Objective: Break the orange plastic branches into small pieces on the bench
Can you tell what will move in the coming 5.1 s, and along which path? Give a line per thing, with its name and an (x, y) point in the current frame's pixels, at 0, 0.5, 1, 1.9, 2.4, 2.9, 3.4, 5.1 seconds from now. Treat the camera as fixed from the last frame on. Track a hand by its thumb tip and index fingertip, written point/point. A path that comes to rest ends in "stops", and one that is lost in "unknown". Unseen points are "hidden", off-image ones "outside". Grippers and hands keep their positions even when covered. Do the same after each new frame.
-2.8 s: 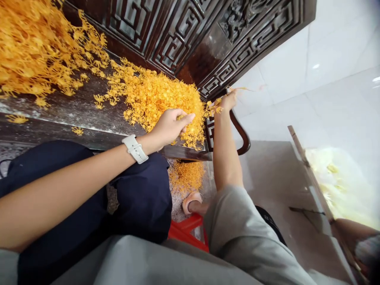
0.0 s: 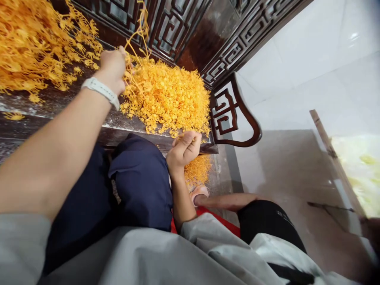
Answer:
orange plastic branch: (135, 46) (166, 59) (169, 75) (174, 99) (176, 111) (169, 108) (153, 65) (131, 62)
left hand: (129, 53)/(135, 56) (154, 56)/(151, 70) unknown
right hand: (186, 132)/(178, 137) (168, 100)/(163, 104) (162, 136)/(163, 127) (182, 105)/(177, 100) unknown

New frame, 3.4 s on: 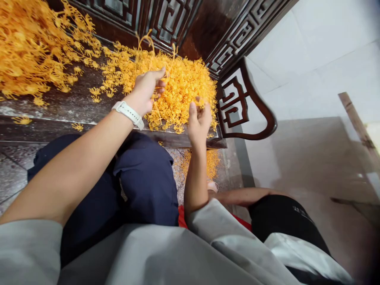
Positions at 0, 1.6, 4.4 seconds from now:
orange plastic branch: (152, 57) (129, 56) hidden
left hand: (169, 66)/(165, 80) (161, 64)/(157, 72) (113, 77)/(114, 65)
right hand: (190, 107)/(190, 109) (199, 101)/(193, 118) (216, 136)/(214, 141)

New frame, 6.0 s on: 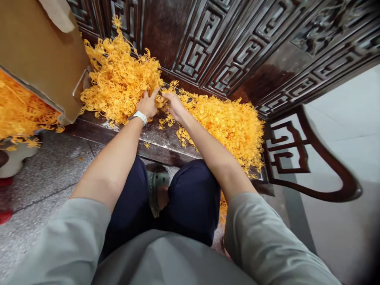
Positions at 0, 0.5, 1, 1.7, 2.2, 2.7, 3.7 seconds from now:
orange plastic branch: (163, 101) (171, 104) (196, 100) (235, 139) (227, 133) (223, 137) hidden
left hand: (155, 111)/(157, 88) (170, 97)/(159, 80) (162, 88)/(155, 89) (224, 133)/(222, 127) (232, 127)/(223, 129) (234, 134)/(223, 135) unknown
right hand: (161, 87)/(165, 97) (172, 94)/(176, 100) (225, 92)/(224, 103) (264, 133)/(241, 128) (280, 137)/(245, 122) (291, 141)/(244, 119) (259, 220)/(252, 222)

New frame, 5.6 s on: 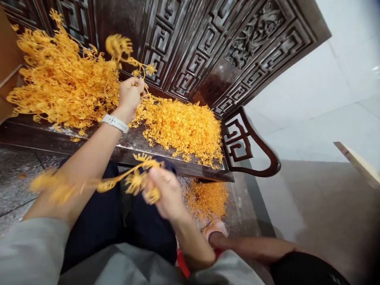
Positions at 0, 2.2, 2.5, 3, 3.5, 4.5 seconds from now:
orange plastic branch: (134, 62) (138, 138) (135, 139) (136, 140) (138, 140) (151, 103)
left hand: (146, 79)/(146, 88) (175, 143)/(171, 144) (169, 142)/(168, 145) (171, 148)/(170, 150) (172, 145)/(167, 147) (167, 97)/(169, 105)
right hand: (145, 173)/(143, 195) (215, 104)/(201, 113) (178, 130)/(174, 135) (207, 122)/(205, 133) (219, 119)/(210, 121) (198, 124)/(196, 125)

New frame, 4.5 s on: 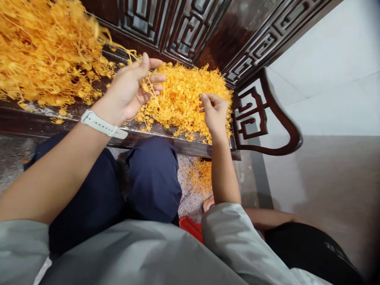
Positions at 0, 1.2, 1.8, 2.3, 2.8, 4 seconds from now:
orange plastic branch: (132, 62) (120, 32) (157, 86) (155, 73) (123, 47) (113, 49)
left hand: (153, 45)/(160, 64) (119, 24)/(127, 25) (176, 70)/(178, 76) (170, 71)/(173, 73) (137, 51)/(135, 47) (128, 17)/(123, 35)
right hand: (202, 93)/(200, 94) (183, 144)/(179, 152) (165, 96)/(161, 98) (163, 99)/(166, 108) (175, 145)/(175, 141) (199, 172)/(180, 172)

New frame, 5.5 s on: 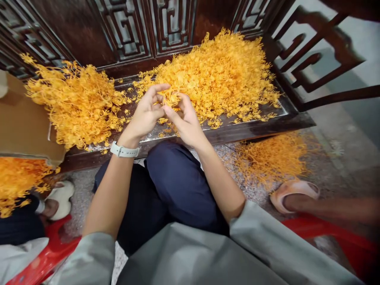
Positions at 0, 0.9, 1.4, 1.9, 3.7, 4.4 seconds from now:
small orange plastic sprig: (170, 98) (118, 66) (149, 77) (134, 69) (115, 72) (106, 64)
left hand: (168, 109)/(165, 89) (126, 76)/(126, 87) (155, 80)/(152, 84) (141, 82)/(139, 86) (118, 74)/(117, 75) (117, 70)/(118, 75)
right hand: (168, 107)/(171, 97) (141, 179)/(145, 181) (163, 78)/(165, 89) (164, 129)/(161, 134) (207, 115)/(186, 125) (150, 103)/(149, 116)

